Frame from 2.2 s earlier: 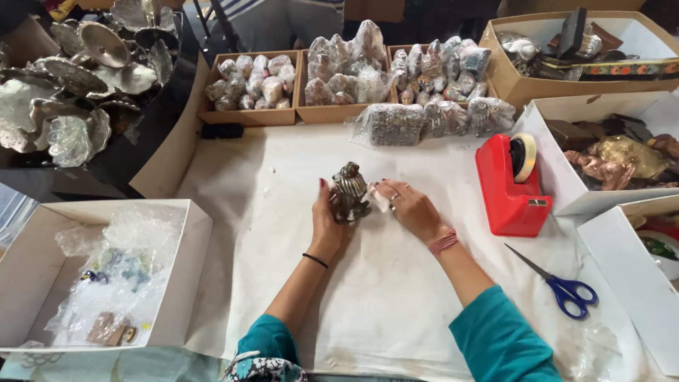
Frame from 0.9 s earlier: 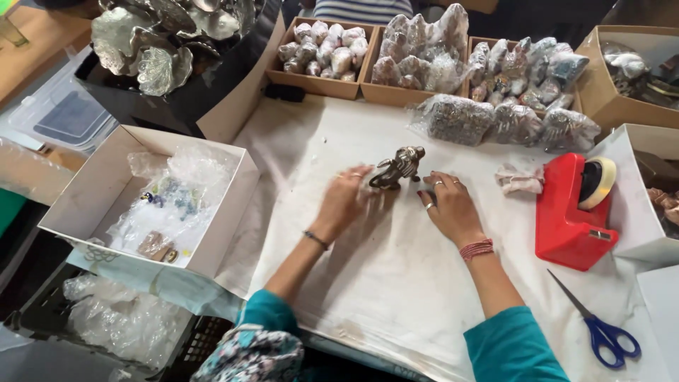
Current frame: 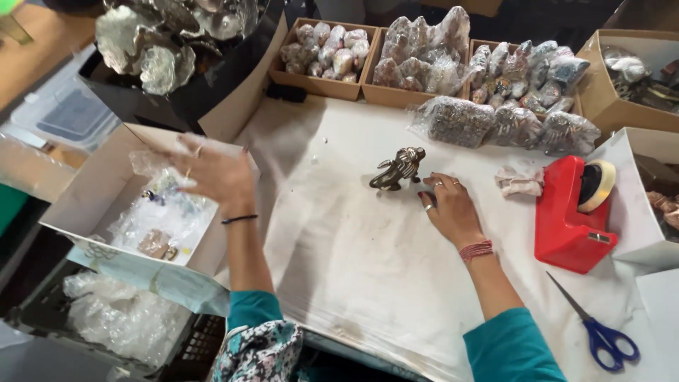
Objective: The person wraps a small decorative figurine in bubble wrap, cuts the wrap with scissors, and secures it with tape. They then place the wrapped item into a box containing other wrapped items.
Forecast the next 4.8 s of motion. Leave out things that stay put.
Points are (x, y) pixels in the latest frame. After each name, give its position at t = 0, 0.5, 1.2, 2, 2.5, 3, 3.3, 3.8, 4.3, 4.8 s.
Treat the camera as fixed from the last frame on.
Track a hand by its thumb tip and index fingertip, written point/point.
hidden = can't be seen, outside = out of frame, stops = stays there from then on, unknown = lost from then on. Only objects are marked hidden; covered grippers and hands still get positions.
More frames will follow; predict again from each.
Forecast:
crumpled bubble wrap strip: (186, 202) (413, 162) (432, 194) (483, 173) (341, 157) (382, 195) (393, 207) (421, 179) (434, 192) (457, 200)
clear bubble wrap scrap: hidden (339, 111) (343, 120) (347, 129) (312, 182) stops
left hand: (239, 148)/(180, 140) (426, 218)/(427, 204) (390, 200)/(387, 174) (308, 147)/(311, 152) (312, 163)/(320, 155) (353, 185)/(377, 187) (377, 196)/(385, 197) (353, 177)/(350, 166) (405, 229)/(423, 214) (419, 258)/(418, 258)
right hand: (425, 197)/(425, 183) (464, 179)/(449, 170) (457, 178)/(435, 187) (509, 169)/(487, 159) (386, 229)/(396, 208) (439, 189)/(400, 179) (419, 198)/(422, 179) (480, 180)/(491, 161) (466, 178)/(463, 173) (532, 163)/(535, 162)

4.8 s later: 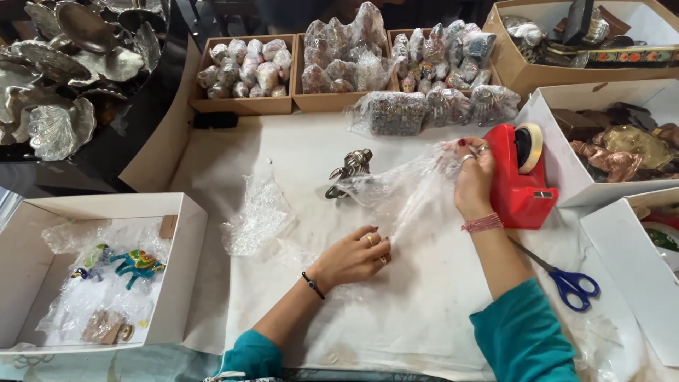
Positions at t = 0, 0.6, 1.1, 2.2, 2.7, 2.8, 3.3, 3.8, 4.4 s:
crumpled bubble wrap strip: (403, 191) (373, 209) (194, 153) (315, 254) (313, 267) (312, 299) (320, 266) (55, 207) (127, 219)
clear bubble wrap scrap: (258, 218) (258, 218) (258, 218) (258, 218) (258, 218) (258, 218) (291, 306) (129, 195) hidden
small bubble wrap scrap: (323, 283) (323, 283) (306, 266) (363, 194) (382, 181) (381, 184) (299, 235) (8, 191) hidden
left hand: (381, 257)/(380, 257) (366, 228)/(361, 205) (202, 183)/(216, 171) (354, 228)/(348, 229) (347, 234)/(339, 200) (365, 248)/(355, 222) (319, 241)/(313, 224) (16, 210)/outside (149, 231)/(148, 222)
right hand: (462, 142)/(464, 141) (389, 173)/(389, 162) (330, 262)/(327, 254) (400, 169)/(393, 175) (431, 153)/(427, 152) (431, 155)/(425, 147) (378, 235)/(361, 224) (339, 311)/(320, 298) (340, 306)/(330, 296)

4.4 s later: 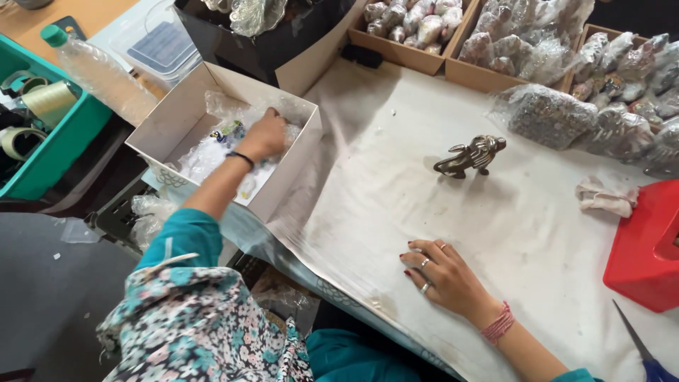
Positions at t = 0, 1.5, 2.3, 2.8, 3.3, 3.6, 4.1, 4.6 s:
crumpled bubble wrap strip: (274, 115) (245, 107) stops
large bubble wrap sheet: (152, 218) (152, 218) (152, 218) (168, 237) (175, 237) (187, 241) (176, 240) (165, 240)
left hand: (279, 133)/(281, 125) (152, 216)/(152, 218) (210, 253)/(194, 251) (164, 226)/(145, 226) (137, 201)/(127, 212) (146, 208)/(139, 192) (131, 232)/(133, 228) (104, 220)/(116, 219)

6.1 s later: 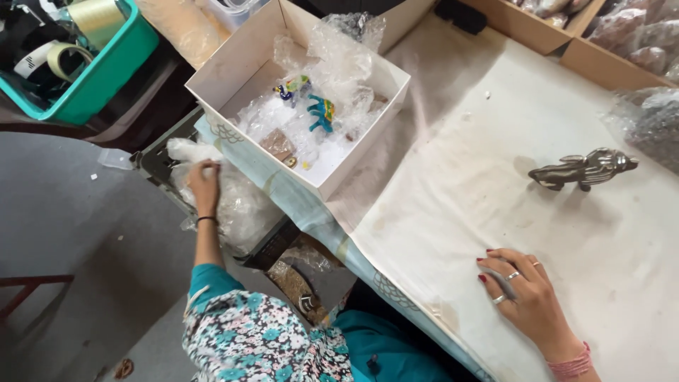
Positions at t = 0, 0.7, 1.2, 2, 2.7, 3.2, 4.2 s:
large bubble wrap sheet: (228, 196) (173, 172) (198, 184) (510, 257) outside (599, 262) (600, 222)
medium bubble wrap piece: hidden hidden hidden (521, 277) (512, 228) (611, 234) (611, 234)
left hand: (217, 164)/(215, 165) (125, 166)/(95, 165) (143, 176)/(155, 167) (486, 229)/(500, 231) (475, 145)/(481, 159) (574, 276)/(578, 229) (508, 177)/(514, 183)
right hand: (487, 278)/(483, 262) (488, 278)/(484, 261) (484, 276)/(482, 260) (607, 296)/(609, 242) outside (642, 304)/(602, 278) outside

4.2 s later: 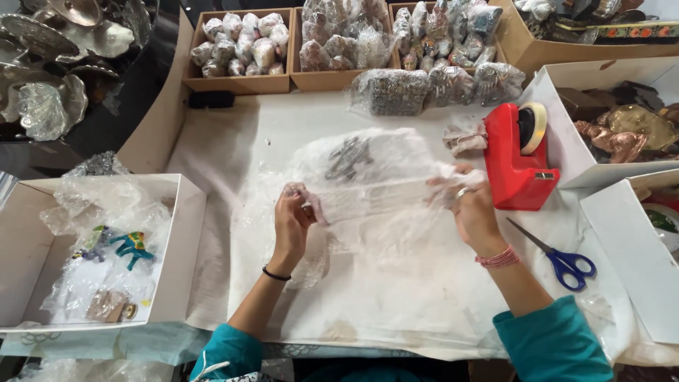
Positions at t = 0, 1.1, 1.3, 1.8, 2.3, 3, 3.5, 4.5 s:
large bubble wrap sheet: (371, 180) (340, 215) (371, 214) (447, 246) (391, 240) (469, 252) (335, 229) (165, 193)
medium bubble wrap piece: (308, 228) (308, 228) (308, 228) (308, 228) (308, 228) (373, 223) (376, 189) (378, 228)
left hand: (296, 195)/(304, 195) (256, 185)/(248, 174) (224, 180)/(221, 168) (327, 203)/(302, 164) (275, 189)/(283, 201) (357, 261)/(361, 235) (341, 248)/(346, 208) (160, 218)/(166, 233)
right hand: (452, 180)/(451, 170) (396, 227)/(401, 221) (409, 220)/(414, 216) (424, 215)/(425, 211) (435, 214)/(437, 211) (457, 193)/(465, 175) (417, 249)/(413, 217) (375, 250)/(379, 224)

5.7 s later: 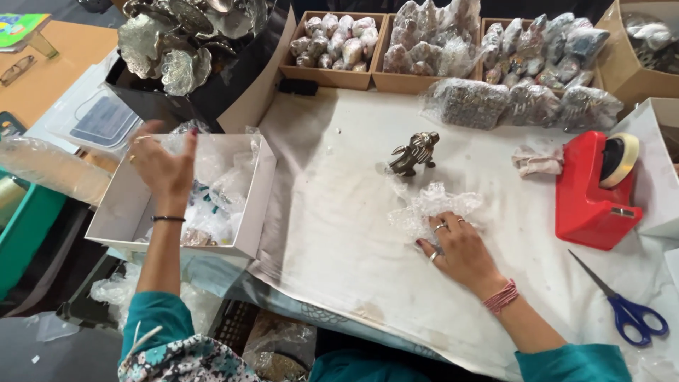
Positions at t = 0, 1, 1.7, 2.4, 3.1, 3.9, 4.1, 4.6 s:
medium bubble wrap piece: (435, 210) (434, 210) (417, 204) (412, 192) (411, 199) (423, 203) (414, 211) (415, 204)
left hand: (203, 136)/(180, 132) (265, 133)/(265, 126) (374, 217)/(369, 215) (359, 174)/(361, 180) (356, 171)/(362, 178) (408, 218)/(419, 205) (402, 210)/(403, 197) (394, 207)/(403, 198)
right hand: (420, 243)/(430, 220) (420, 245)/(431, 223) (438, 222)/(455, 196) (448, 223)/(467, 219) (415, 259)/(418, 209) (401, 276)/(410, 224) (408, 273)/(411, 222) (403, 279)/(407, 225)

